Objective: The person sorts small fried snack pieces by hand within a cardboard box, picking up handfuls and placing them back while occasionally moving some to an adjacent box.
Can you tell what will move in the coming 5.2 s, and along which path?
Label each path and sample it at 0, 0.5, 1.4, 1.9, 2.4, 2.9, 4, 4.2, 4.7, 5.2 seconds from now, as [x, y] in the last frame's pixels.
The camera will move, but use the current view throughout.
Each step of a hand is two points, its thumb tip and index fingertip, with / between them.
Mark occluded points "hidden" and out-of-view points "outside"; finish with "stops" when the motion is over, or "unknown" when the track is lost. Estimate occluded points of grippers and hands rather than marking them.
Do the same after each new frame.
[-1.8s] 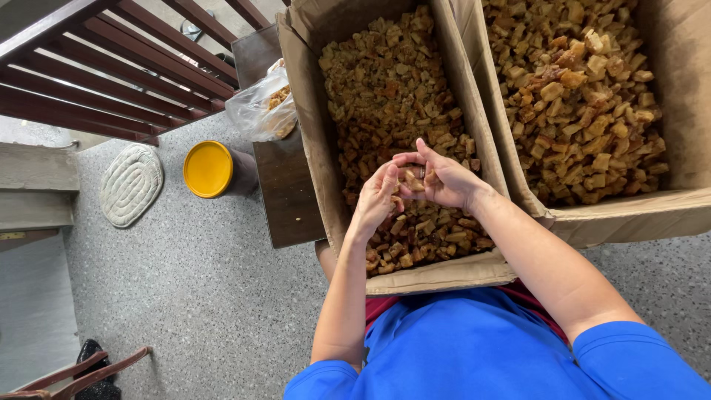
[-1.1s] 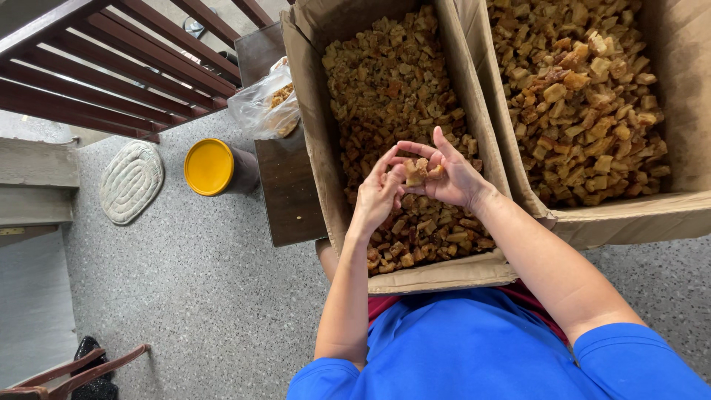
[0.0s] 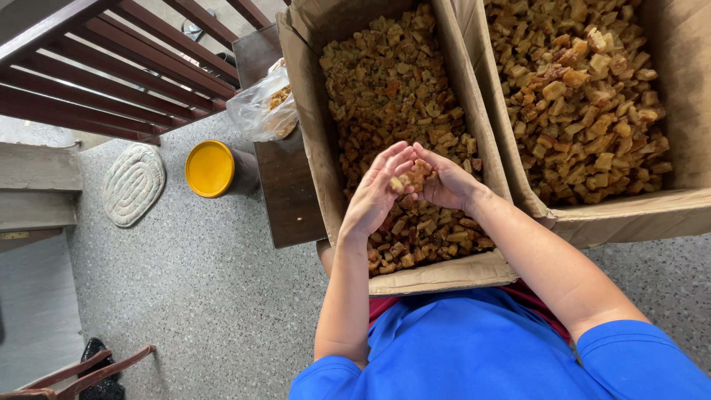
handful of fried snack pieces: [411, 178] [415, 176] [406, 186] [398, 188] [415, 172] [507, 123] hidden hidden hidden hidden
handful of fried snack pieces: hidden hidden hidden hidden hidden hidden [399, 181] [418, 174] [425, 176] [423, 166]
left hand: [389, 163]/[403, 144] [382, 170]/[385, 148] [385, 180]/[373, 148] [389, 188]/[374, 150] [392, 183]/[374, 144] [355, 170]/[353, 160] [382, 165]/[402, 163] [408, 163]/[417, 145] [418, 149]/[418, 119] [411, 176]/[399, 165]
right hand: [419, 141]/[402, 162] [420, 142]/[399, 159] [402, 179]/[389, 174] [398, 181]/[393, 183] [422, 142]/[401, 155] [514, 97]/[504, 113] [432, 135]/[416, 144] [430, 134]/[404, 152] [436, 132]/[406, 152] [429, 144]/[408, 152]

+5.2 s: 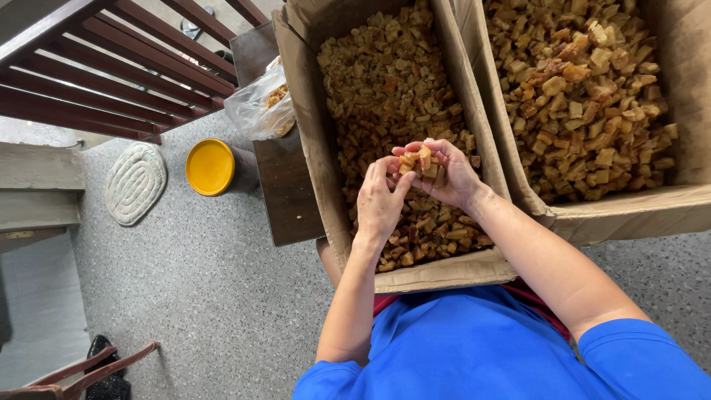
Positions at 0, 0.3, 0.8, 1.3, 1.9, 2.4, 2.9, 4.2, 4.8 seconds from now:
handful of fried snack pieces: [422, 163] [424, 164] [418, 171] [419, 168] [450, 153] hidden hidden hidden hidden
left hand: [411, 174]/[398, 163] [386, 168]/[389, 156] [397, 171]/[394, 159] [377, 161]/[384, 148] [348, 167]/[347, 159] [408, 170]/[372, 148] [403, 189]/[384, 166] [375, 137]/[388, 126] [415, 231]/[390, 204]
right hand: [428, 141]/[408, 149] [431, 143]/[416, 143] [405, 162]/[397, 165] [433, 137]/[401, 148] [454, 121]/[434, 130] [598, 77]/[605, 65] [433, 124]/[428, 124] [427, 132]/[401, 145] [424, 135]/[408, 145]

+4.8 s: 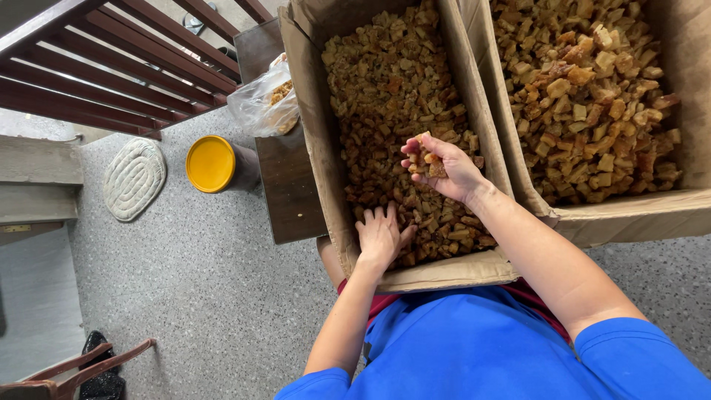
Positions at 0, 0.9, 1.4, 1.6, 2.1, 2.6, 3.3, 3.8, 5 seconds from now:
handful of fried snack pieces: [427, 163] [427, 153] [424, 163] [427, 165] [423, 164] [432, 160] [435, 165] [436, 155] [439, 149]
left hand: [416, 229]/[391, 203] [413, 231]/[396, 207] [395, 154]/[404, 148] [370, 130]/[391, 133] [392, 134]/[401, 121] [428, 167]/[426, 147] [424, 167]/[425, 142] [441, 170]/[434, 150] [438, 155]/[436, 150]
right hand: [427, 133]/[410, 143] [446, 119]/[416, 129] [436, 136]/[411, 131] [437, 131]/[411, 134] [439, 127]/[405, 135] [443, 130]/[413, 130] [436, 134]/[413, 128] [443, 133]/[411, 125] [453, 127]/[425, 121]

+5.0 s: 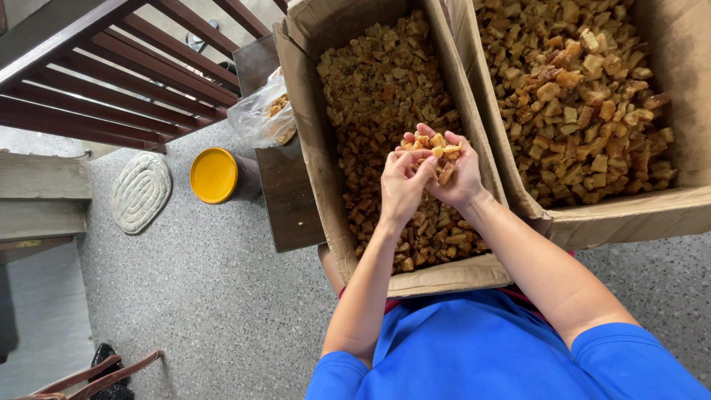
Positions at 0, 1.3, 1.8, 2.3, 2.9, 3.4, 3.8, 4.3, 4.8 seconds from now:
handful of fried snack pieces: [434, 154] [441, 156] [434, 167] [431, 163] [567, 127] hidden hidden hidden hidden
handful of fried snack pieces: hidden hidden hidden hidden hidden hidden hidden [392, 177] [418, 174]
left hand: [433, 160]/[432, 155] [356, 183]/[384, 180] [410, 155]/[422, 144] [384, 142]/[402, 129] [379, 179]/[376, 173] [431, 224]/[408, 200] [433, 248]/[424, 214] [384, 157]/[404, 159] [396, 150]/[414, 138]
right hand: [448, 132]/[420, 127] [456, 128]/[431, 128] [445, 130]/[411, 140] [448, 131]/[422, 134] [601, 91]/[568, 98] [536, 106]/[530, 96] [430, 142]/[426, 138] [431, 138]/[412, 149] [432, 135]/[402, 150]

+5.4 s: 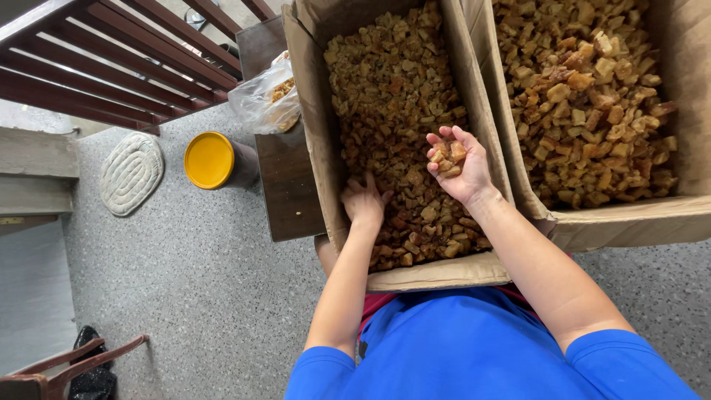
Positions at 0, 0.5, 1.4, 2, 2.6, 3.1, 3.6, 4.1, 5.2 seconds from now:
handful of fried snack pieces: [449, 158] [434, 160] [433, 168] [430, 168] [437, 163] [427, 163] [427, 170] [439, 164] [590, 147]
left hand: [393, 195]/[368, 174] [389, 166]/[389, 166] [420, 145]/[421, 133] [423, 159]/[414, 150] [407, 148]/[401, 143] [370, 142]/[391, 134] [400, 139]/[416, 130] [427, 157]/[429, 130] [374, 168]/[379, 165]
right hand: [457, 128]/[446, 131] [465, 120]/[430, 125] [452, 127]/[416, 139] [431, 145]/[411, 143] [442, 140]/[425, 136] [457, 126]/[418, 134] [447, 133]/[409, 141] [451, 128]/[416, 137] [658, 106]/[613, 108]

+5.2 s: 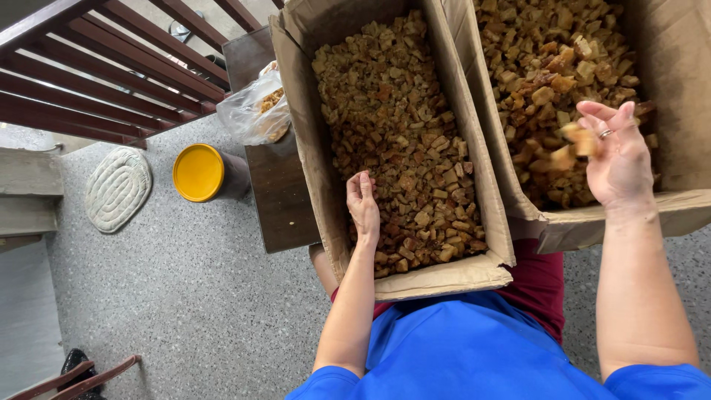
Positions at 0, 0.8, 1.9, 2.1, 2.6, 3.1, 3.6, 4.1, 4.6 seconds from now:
handful of fried snack pieces: hidden hidden [404, 175] [411, 172] [415, 169] [416, 170] [409, 174] [419, 178] [426, 172]
left hand: [364, 176]/[368, 173] [467, 195]/[458, 143] [412, 191]/[388, 152] [361, 158]/[372, 151] [411, 167]/[405, 146] [399, 169]/[401, 163] [379, 172]/[381, 155] [384, 146]/[389, 135] [371, 161]/[374, 142]
right hand: [632, 103]/[590, 107] [489, 83]/[464, 79] [431, 138]/[401, 151] [433, 136]/[401, 150] [430, 140]/[402, 152] [434, 137]/[400, 147] [435, 136]/[401, 149] [434, 139]/[410, 148] [442, 138]/[409, 142]

